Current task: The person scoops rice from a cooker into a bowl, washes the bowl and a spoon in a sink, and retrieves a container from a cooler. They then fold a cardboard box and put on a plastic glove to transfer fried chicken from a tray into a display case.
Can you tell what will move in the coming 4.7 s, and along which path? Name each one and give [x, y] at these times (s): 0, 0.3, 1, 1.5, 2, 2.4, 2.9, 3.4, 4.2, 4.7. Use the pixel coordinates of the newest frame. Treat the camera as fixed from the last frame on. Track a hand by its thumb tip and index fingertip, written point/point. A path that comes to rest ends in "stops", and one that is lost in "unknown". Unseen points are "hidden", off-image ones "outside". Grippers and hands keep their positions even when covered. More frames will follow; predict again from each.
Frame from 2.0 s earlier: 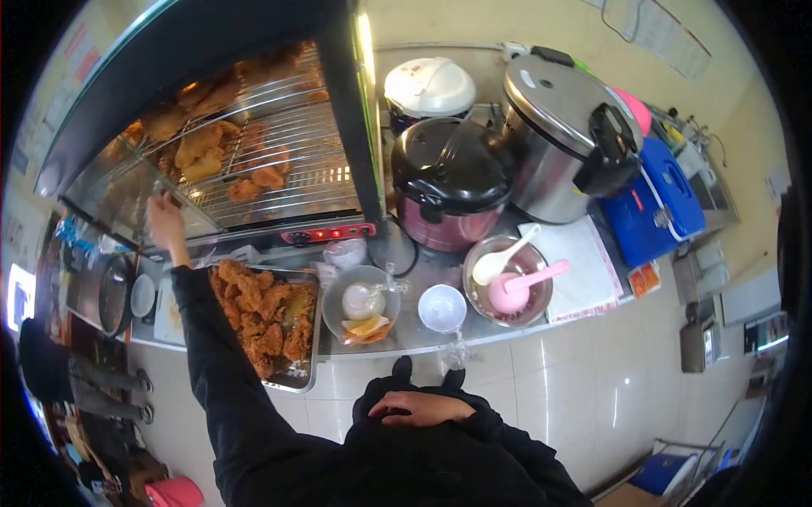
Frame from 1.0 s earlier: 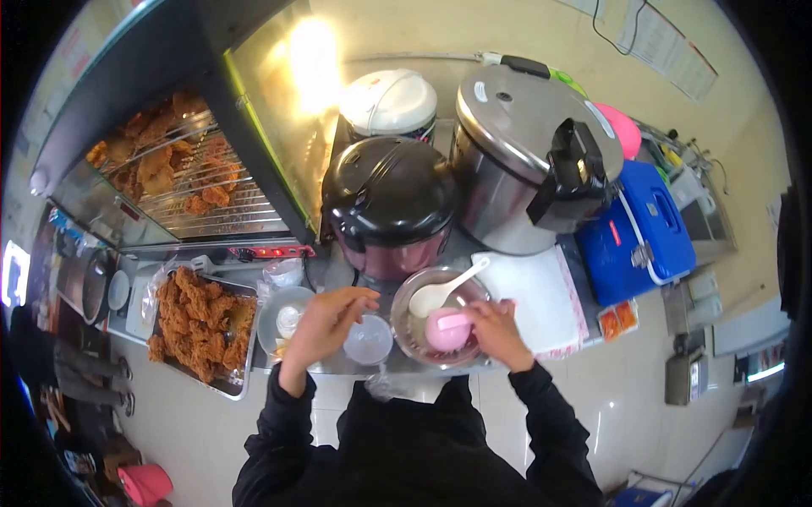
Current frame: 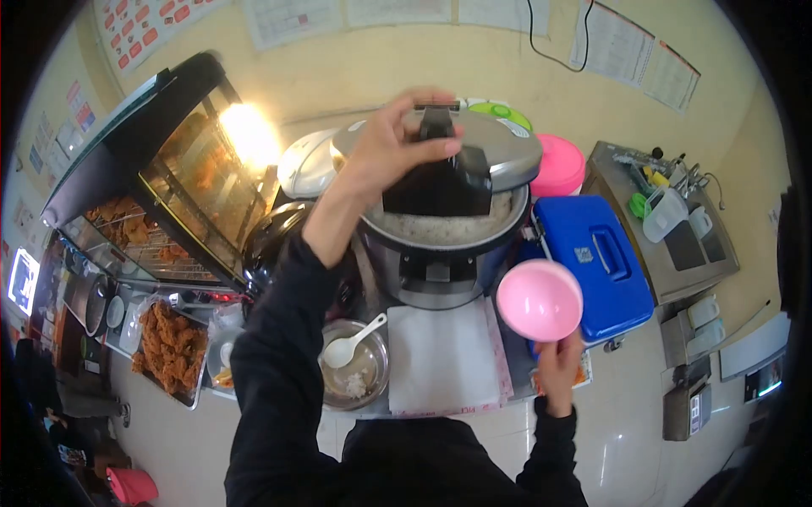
pink rice scoop: [539, 302] [485, 165] [461, 156] [449, 182] [435, 214] [434, 212] [442, 212] [464, 168] [451, 189] [451, 220]
large silver rice cooker lid: [439, 150] [442, 85] [432, 45] stops
left hand: [457, 153]/[450, 98] [458, 35]/outside outside outside outside [358, 2]/[363, 6] [359, 16]/[350, 18] [399, 37]/[382, 1] [348, 477]/[357, 478] [353, 462]/[360, 461]
right hand: [547, 326]/[546, 310] [522, 182]/[517, 156] [476, 153]/[476, 142] [475, 185]/[468, 165] [468, 212]/[454, 194] [461, 210]/[447, 193] [465, 206]/[459, 207] [492, 174]/[498, 181] [476, 185]/[466, 168] [475, 212]/[461, 199]

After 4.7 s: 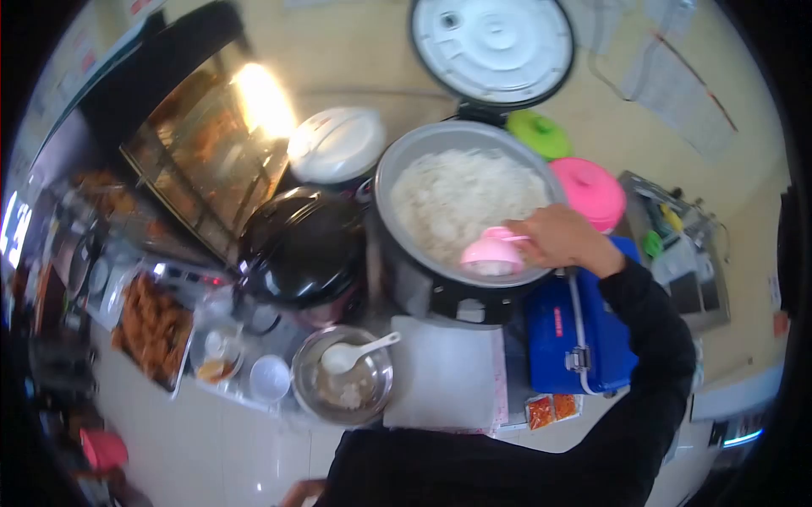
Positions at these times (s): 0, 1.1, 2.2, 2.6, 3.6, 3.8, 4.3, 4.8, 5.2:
pink rice scoop: [494, 251] [510, 209] [438, 367] [463, 380] hidden hidden hidden hidden hidden
left hand: [342, 475]/[348, 473] [289, 387]/[254, 376] [289, 385]/[247, 377] [285, 391]/[249, 391] [719, 345]/[720, 343] [736, 317]/[736, 316] [738, 267]/[738, 261] [715, 270]/[713, 265] [699, 290]/[699, 288]
right hand: [522, 248]/[509, 229] [533, 238]/[524, 243] [453, 385]/[458, 362] [475, 410]/[484, 392] [694, 374]/[690, 372] [708, 371]/[707, 369] [700, 292]/[700, 289] [693, 291]/[694, 287] [712, 292]/[713, 292]

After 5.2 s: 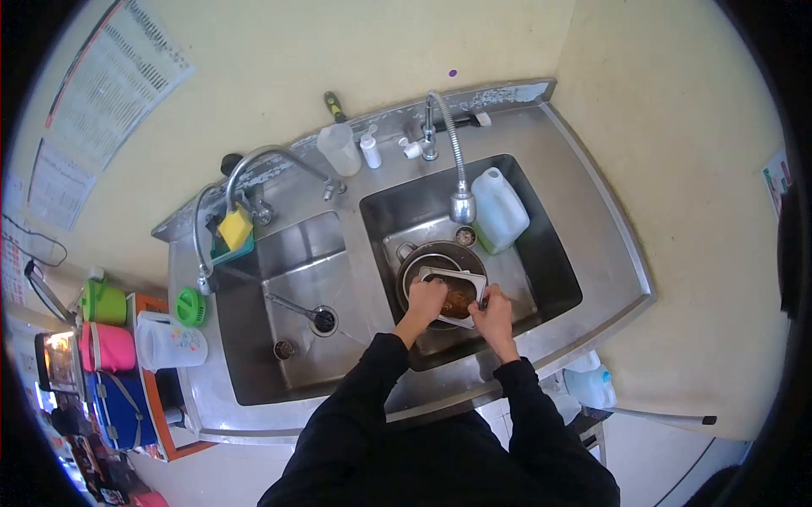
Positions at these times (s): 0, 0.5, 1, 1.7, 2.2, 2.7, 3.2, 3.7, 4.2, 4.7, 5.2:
rectangular metal pan: [453, 297] [327, 348] [258, 377] [270, 370] [268, 374] [262, 372] [255, 375] [283, 368] [391, 355] [492, 285] [502, 258]
orange plastic sauce packet: [454, 300] [298, 368] [237, 393] [219, 385] [149, 351] [82, 280] [140, 332] hidden hidden hidden hidden
left hand: [439, 299]/[438, 292] [285, 360]/[284, 357] [225, 383]/[230, 383] [205, 373]/[215, 367] [136, 339]/[141, 338] [75, 270]/[78, 264] [131, 329]/[136, 325] [149, 371]/[152, 367] [178, 452]/[180, 449] [263, 370]/[272, 367] [434, 310]/[432, 305]
right hand: [474, 303]/[485, 298] [363, 361]/[370, 357] [280, 393]/[286, 393] [266, 402]/[274, 405] [259, 405]/[268, 409] [256, 405]/[264, 409] [250, 405]/[255, 409] [279, 402]/[291, 403] [410, 391]/[411, 394] [513, 286]/[523, 281] [503, 280]/[500, 265]

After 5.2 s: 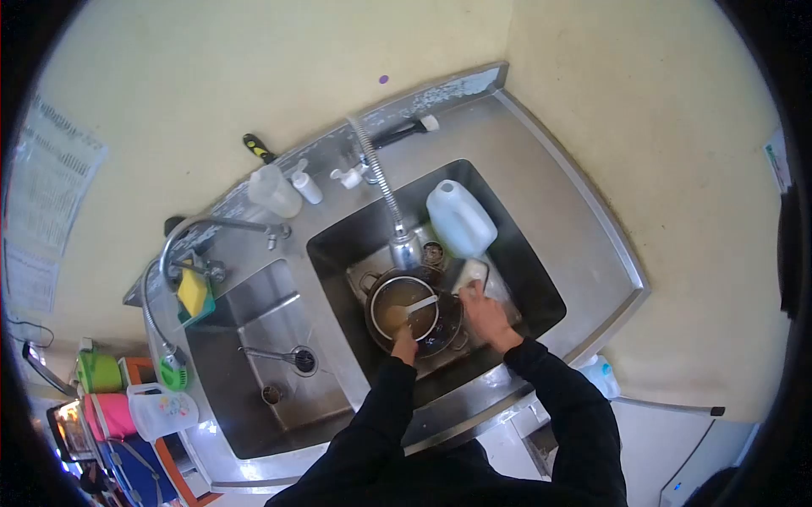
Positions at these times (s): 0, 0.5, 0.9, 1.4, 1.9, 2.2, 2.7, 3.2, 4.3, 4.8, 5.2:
rectangular metal pan: [471, 279] [471, 293] [435, 304] [435, 325] stops
small round metal pot: [405, 308] [402, 301] [384, 283] [388, 301] [392, 300] [393, 299] [386, 297] [385, 304] stops
white plastic rice spoon: [403, 312] [403, 312] [403, 312] [457, 281] [460, 285] [462, 288] [469, 271] [423, 292] [433, 294] [419, 285] [268, 362]
left hand: [411, 337]/[408, 331] [394, 317]/[387, 319] [366, 309]/[344, 290] [373, 314]/[353, 292] [386, 317]/[372, 310] [391, 323]/[362, 318] [398, 306]/[395, 300] [354, 185]/[341, 165] [425, 271]/[436, 271] [397, 269]/[413, 272] [244, 370]/[249, 359]
right hand: [474, 307]/[467, 291] [479, 318]/[470, 301] [446, 310]/[438, 297] [427, 297]/[423, 277] [470, 285]/[470, 274] [470, 282]/[470, 278] [484, 289]/[485, 283] [434, 317]/[442, 303] [432, 327]/[436, 308] [421, 319]/[420, 309] [218, 331]/[209, 323]

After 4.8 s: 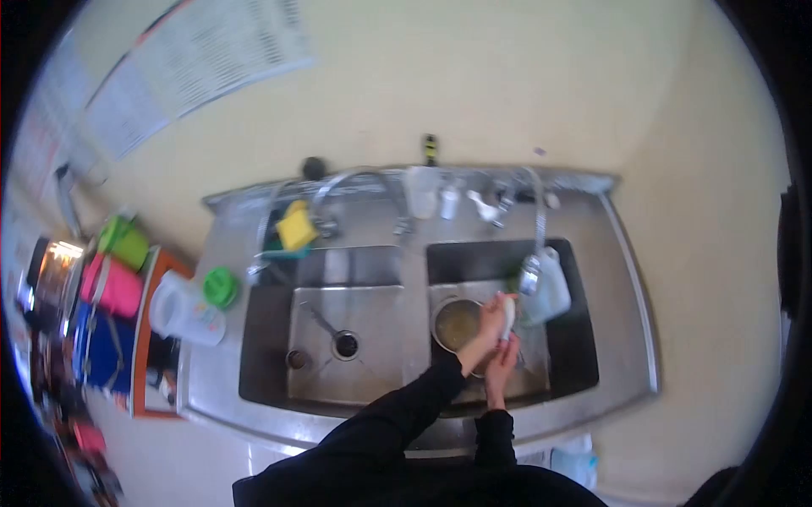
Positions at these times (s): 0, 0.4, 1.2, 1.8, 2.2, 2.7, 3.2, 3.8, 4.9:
white plastic rice spoon: [507, 317] [331, 326] [272, 334] [323, 339] [331, 348] [325, 337] [323, 359] [314, 332] [511, 329]
yellow sponge: [296, 229] [296, 229] [281, 245] [332, 303] [340, 324] [359, 307] [326, 321] [269, 229] [269, 229]
left hand: [503, 295]/[511, 303] [322, 320]/[330, 313] [268, 337]/[275, 330] [303, 324]/[331, 322] [311, 329]/[341, 327] [320, 337]/[331, 337] [297, 339]/[323, 336] [317, 332]/[324, 326] [510, 325]/[507, 314]
right hand: [503, 341]/[504, 334] [332, 272]/[328, 260] [280, 247]/[274, 243] [318, 313]/[322, 305] [326, 329]/[333, 326] [349, 297]/[354, 294] [313, 334]/[317, 328] [306, 246]/[311, 234] [514, 347]/[506, 347]

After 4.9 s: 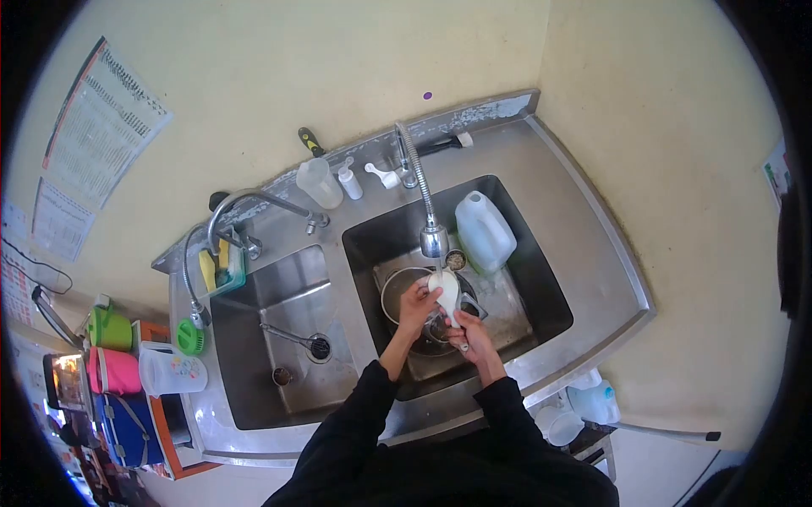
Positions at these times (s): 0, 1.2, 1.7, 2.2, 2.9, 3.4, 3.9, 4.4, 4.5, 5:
white plastic rice spoon: [445, 294] [438, 263] [442, 297] [478, 307] hidden hidden outside outside outside outside
left hand: [441, 290]/[437, 279] [389, 230]/[396, 230] [371, 167]/[368, 166] [398, 238]/[392, 216] [406, 364]/[406, 352] outside outside outside outside outside
right hand: [457, 311]/[449, 312] [439, 279]/[438, 273] [440, 305]/[441, 284] [474, 315]/[467, 306] [449, 266]/[451, 257] [286, 402]/[293, 383] outside [190, 504]/[191, 494] [189, 498]/[192, 487] [158, 488]/[160, 482]

